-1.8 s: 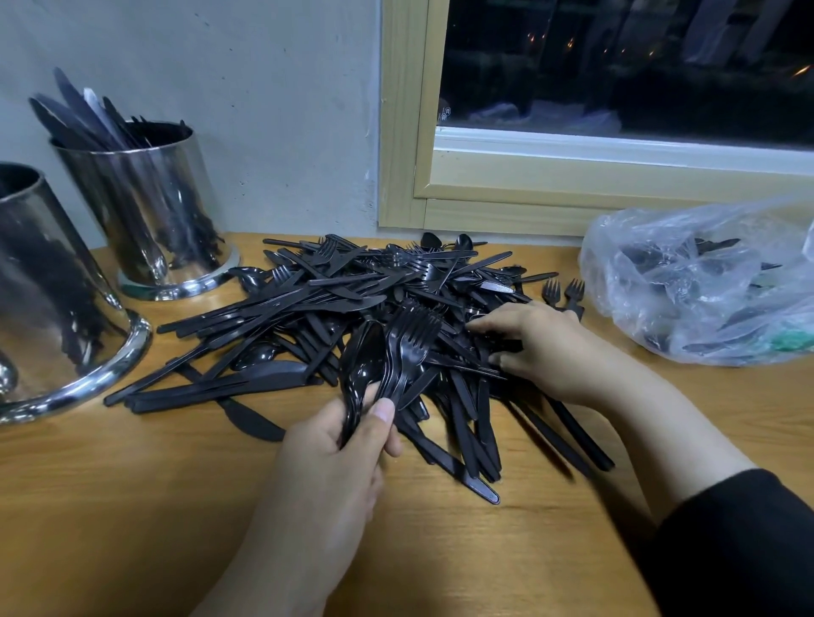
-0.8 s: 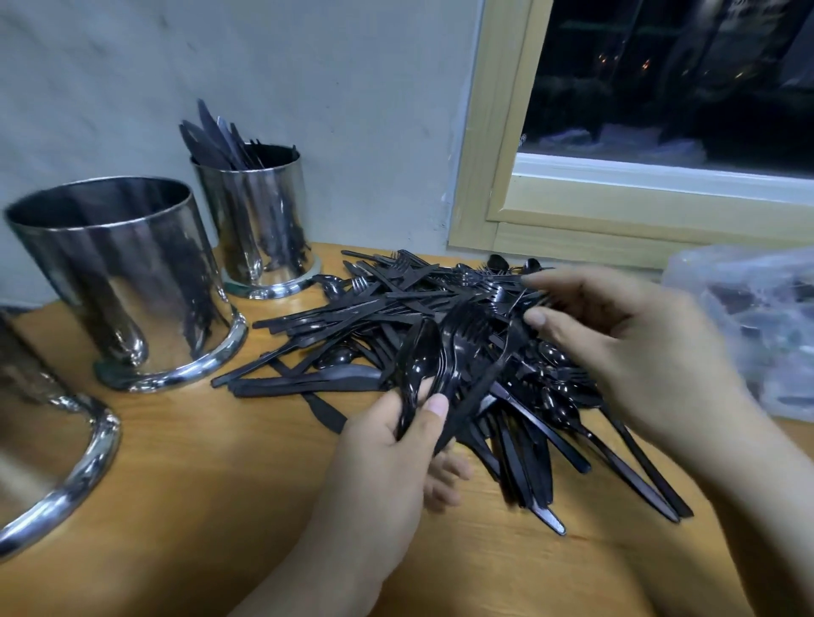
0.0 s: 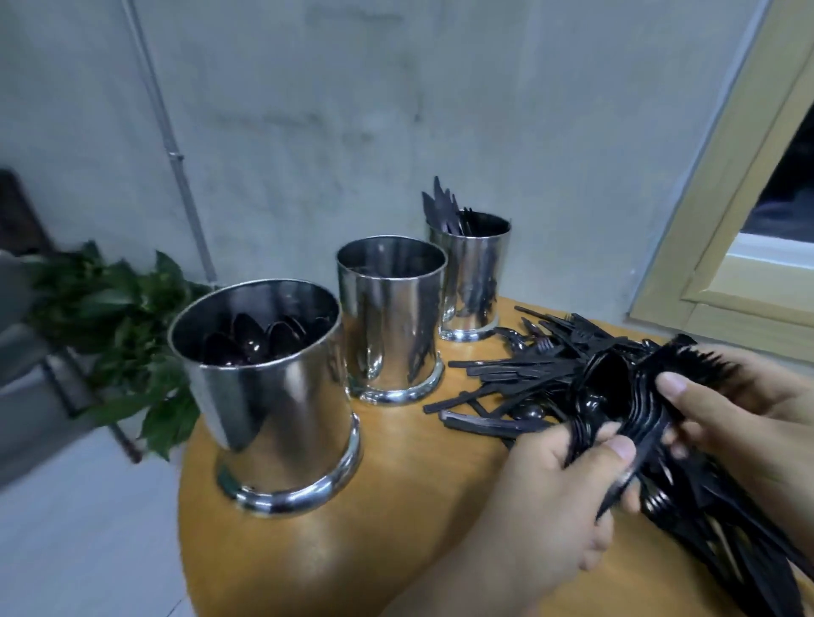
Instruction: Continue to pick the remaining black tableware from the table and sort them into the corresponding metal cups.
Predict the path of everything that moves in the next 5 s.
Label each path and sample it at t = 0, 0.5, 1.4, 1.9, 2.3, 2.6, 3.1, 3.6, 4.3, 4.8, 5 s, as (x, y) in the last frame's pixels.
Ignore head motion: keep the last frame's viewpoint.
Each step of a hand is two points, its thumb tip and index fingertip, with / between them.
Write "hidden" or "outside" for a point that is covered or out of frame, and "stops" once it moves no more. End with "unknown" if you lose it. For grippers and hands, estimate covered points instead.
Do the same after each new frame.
bunch of black plastic spoons: (595, 405) (413, 339) (371, 325) (317, 242) hidden hidden hidden hidden hidden hidden hidden
bunch of black plastic forks: (651, 413) (512, 286) hidden hidden hidden hidden hidden hidden hidden hidden hidden
black plastic knife: (496, 425) (496, 425) (496, 425) (496, 425) (496, 425) (496, 425) (610, 492) (622, 495) (521, 413) (530, 410) (531, 412)
black plastic knife: (521, 458) (521, 458) (521, 458) (521, 458) (521, 458) (521, 458) (521, 458) (521, 458) (581, 495) (574, 499) (573, 499)
left hand: (615, 435)/(644, 477) (439, 354)/(473, 377) (406, 338)/(436, 364) (213, 345)/(252, 317) (405, 409)/(427, 395) (533, 448)/(519, 395) (617, 491)/(593, 437) (613, 502)/(602, 489) (525, 442)/(546, 447) (526, 443)/(553, 442) (527, 443)/(553, 443)
right hand: (681, 364)/(656, 364) (538, 215)/(527, 221) (357, 298)/(343, 297) (326, 189)/(321, 184) (577, 372)/(562, 368) (637, 545)/(624, 533) (746, 528)/(722, 521) outside (595, 524)/(609, 506) (603, 527)/(604, 522) (599, 529)/(602, 502)

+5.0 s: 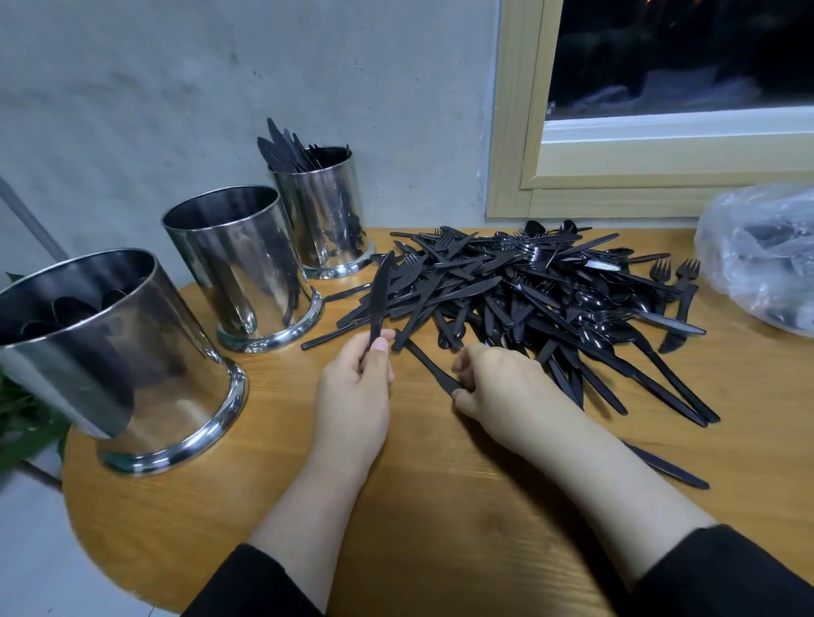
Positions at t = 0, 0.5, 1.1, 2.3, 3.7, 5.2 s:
black plastic knife: (378, 312) (375, 309) (498, 312) hidden hidden hidden
bunch of black plastic knives: hidden hidden hidden (551, 277) (567, 279) (492, 271)
left hand: (376, 338)/(398, 332) (369, 336)/(390, 336) (486, 333)/(508, 340) (561, 298)/(584, 314) (572, 296)/(590, 323) (506, 266)/(527, 289)
right hand: (453, 388)/(457, 369) (436, 386)/(448, 390) (616, 274)/(580, 310) (702, 325)/(710, 344) (706, 345)/(666, 325) (633, 308)/(629, 321)

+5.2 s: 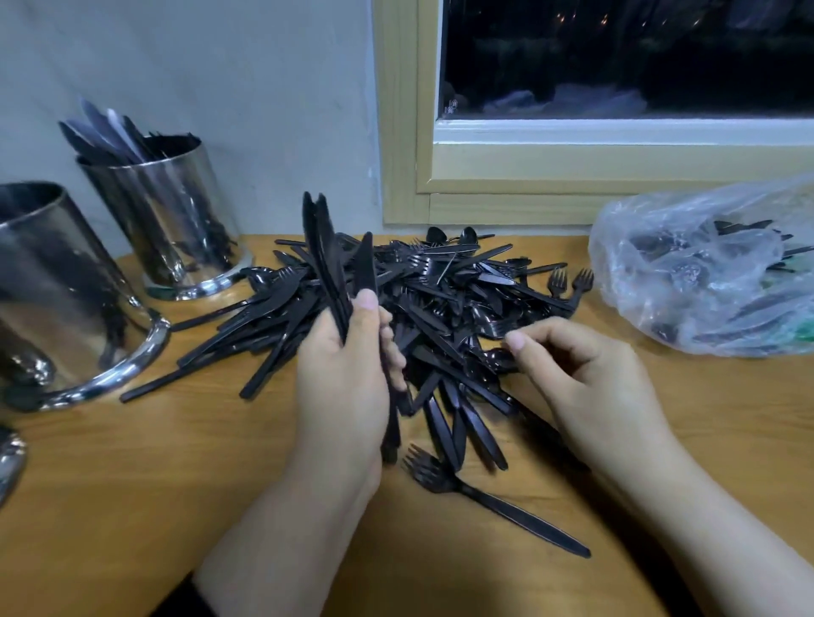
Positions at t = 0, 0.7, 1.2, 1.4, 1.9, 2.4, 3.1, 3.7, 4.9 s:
bunch of black plastic knives: (343, 299) (301, 345) (330, 337) (320, 339) (334, 367) (320, 357) (361, 334) (352, 332) (420, 348)
black plastic knife: hidden (462, 367) (420, 372) (397, 413) hidden hidden hidden hidden hidden
black plastic spoon: hidden hidden hidden hidden hidden (445, 417) (444, 357) (390, 337) hidden
black plastic spoon: hidden hidden hidden hidden hidden hidden hidden (500, 398) (462, 355)
left hand: (361, 292)/(389, 320) (337, 349)/(342, 387) (374, 345)/(398, 368) (362, 344)/(377, 369) (357, 381)/(361, 408) (348, 364)/(351, 414) (391, 349)/(406, 389) (390, 346)/(411, 365) (455, 371)/(457, 426)
right hand: (509, 340)/(505, 356) (499, 371)/(486, 367) (462, 392)/(448, 397) (431, 420)/(423, 405) (442, 486)/(462, 464) (419, 423)/(444, 417) (455, 369)/(474, 406) (504, 400)/(525, 406) (460, 379)/(470, 409)

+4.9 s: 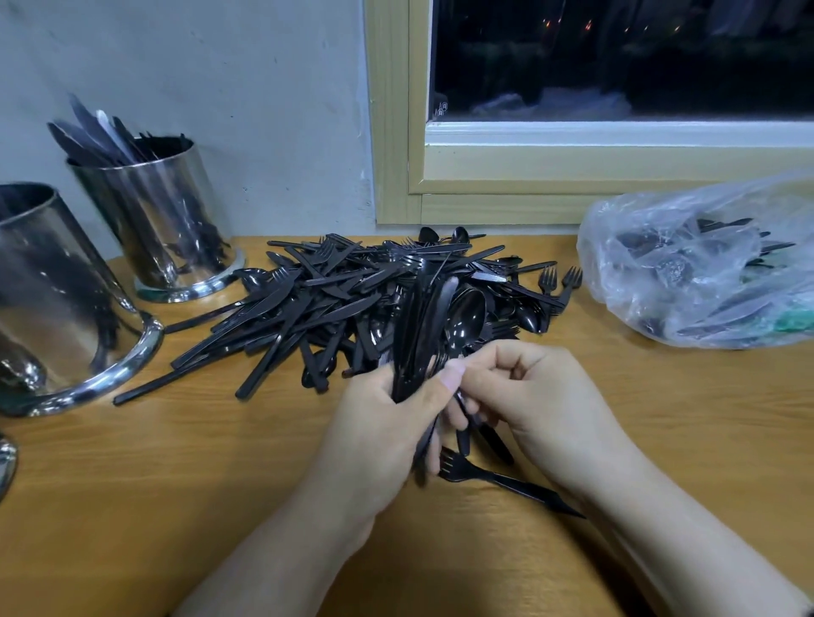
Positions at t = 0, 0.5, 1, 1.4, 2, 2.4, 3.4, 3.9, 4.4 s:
bunch of black plastic knives: (417, 343) (366, 327) (364, 326) (360, 326) (395, 330) (414, 346) (396, 339) (100, 305) outside
black plastic spoon: hidden (495, 346) (524, 316) (531, 308) (468, 369) (460, 369) hidden hidden hidden
bunch of black plastic spoons: hidden (408, 314) (405, 303) (400, 307) (432, 319) (460, 332) (460, 368) (162, 257) outside
left hand: (451, 365)/(454, 419) (394, 341)/(417, 343) (389, 347)/(401, 371) (385, 345)/(402, 372) (409, 356)/(415, 398) (438, 363)/(445, 405) (422, 356)/(460, 374) (11, 319)/(31, 410) unknown
right hand: (456, 373)/(466, 402) (488, 353)/(503, 338) (549, 310)/(540, 305) (575, 290)/(561, 274) (504, 323)/(483, 289) (494, 322)/(470, 304) (498, 317)/(488, 304) (181, 107)/(230, 97) outside

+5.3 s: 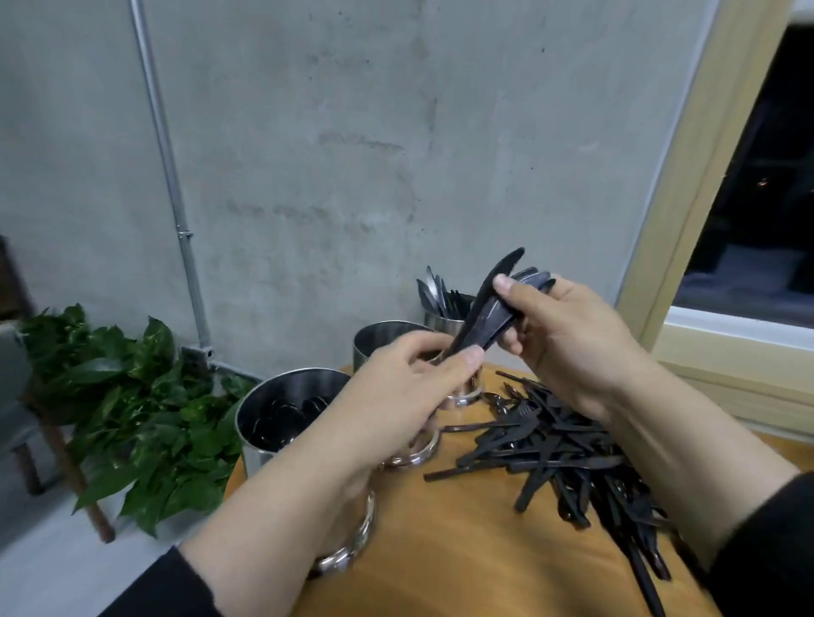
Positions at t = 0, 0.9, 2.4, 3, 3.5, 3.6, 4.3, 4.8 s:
bunch of black plastic knives: (483, 324) (451, 305) stops
black plastic fork: outside outside (643, 523) (629, 475) (616, 466) (616, 464) (658, 515) hidden
black plastic fork: hidden hidden hidden (716, 536) (713, 547) (716, 551) (737, 558) hidden
left hand: (481, 345)/(475, 348) (528, 361)/(536, 359) (675, 495)/(707, 525) (658, 489)/(690, 500) (648, 485)/(672, 487) (650, 484)/(677, 490) (701, 528)/(702, 535) (689, 510)/(686, 543)
right hand: (494, 282)/(496, 303) (537, 317)/(547, 307) (777, 557)/(787, 575) (734, 561)/(729, 539) (735, 564)/(732, 549) (736, 566)/(737, 554) (744, 564)/(746, 560) (755, 537)/(765, 524)

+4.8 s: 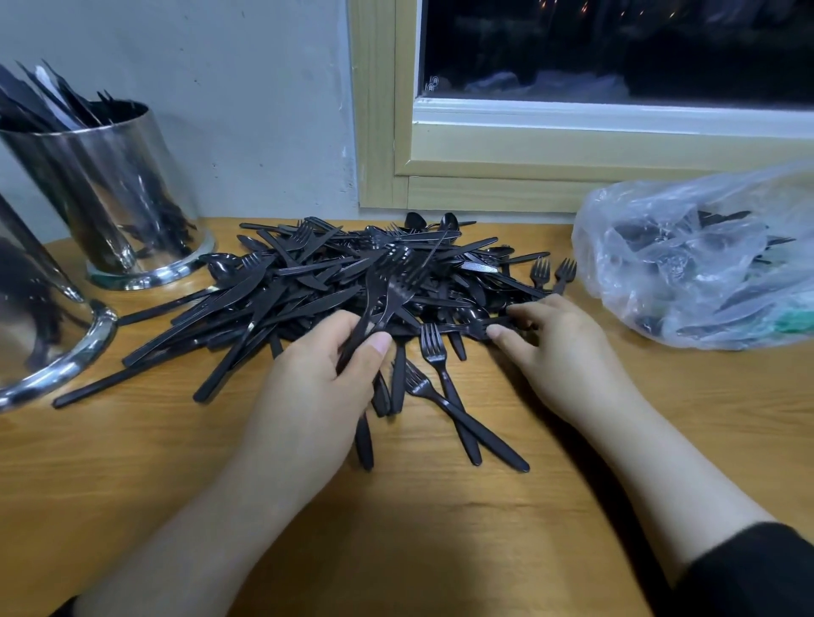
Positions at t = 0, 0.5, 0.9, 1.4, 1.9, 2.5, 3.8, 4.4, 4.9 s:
bunch of black plastic forks: (375, 318) (367, 304) (353, 299) (319, 297) (315, 295) (330, 308) (370, 327) (321, 299) (291, 310)
black plastic fork: (490, 327) (484, 301) (434, 353) hidden hidden hidden hidden hidden hidden
black plastic fork: hidden hidden hidden (422, 360) (432, 305) (356, 335) hidden hidden hidden
black plastic fork: (452, 394) (452, 394) (452, 394) (452, 394) (452, 394) (435, 377) (426, 357) (334, 331) hidden
black plastic fork: (466, 420) (466, 420) (466, 420) (466, 420) (466, 420) (466, 420) (466, 420) (458, 435) (491, 424)
left hand: (380, 327)/(377, 369) (370, 316)/(360, 364) (359, 306)/(381, 349) (339, 306)/(338, 351) (319, 312)/(357, 323) (355, 313)/(381, 363) (411, 339)/(420, 369) (356, 306)/(356, 359) (346, 306)/(335, 365)
right hand: (488, 329)/(505, 312) (540, 266)/(538, 272) (487, 298)/(492, 313) (429, 375)/(454, 372) (455, 330)/(462, 354) (416, 351)/(430, 388) (427, 340)/(428, 358) (420, 400)/(464, 413) (467, 397)/(495, 412)

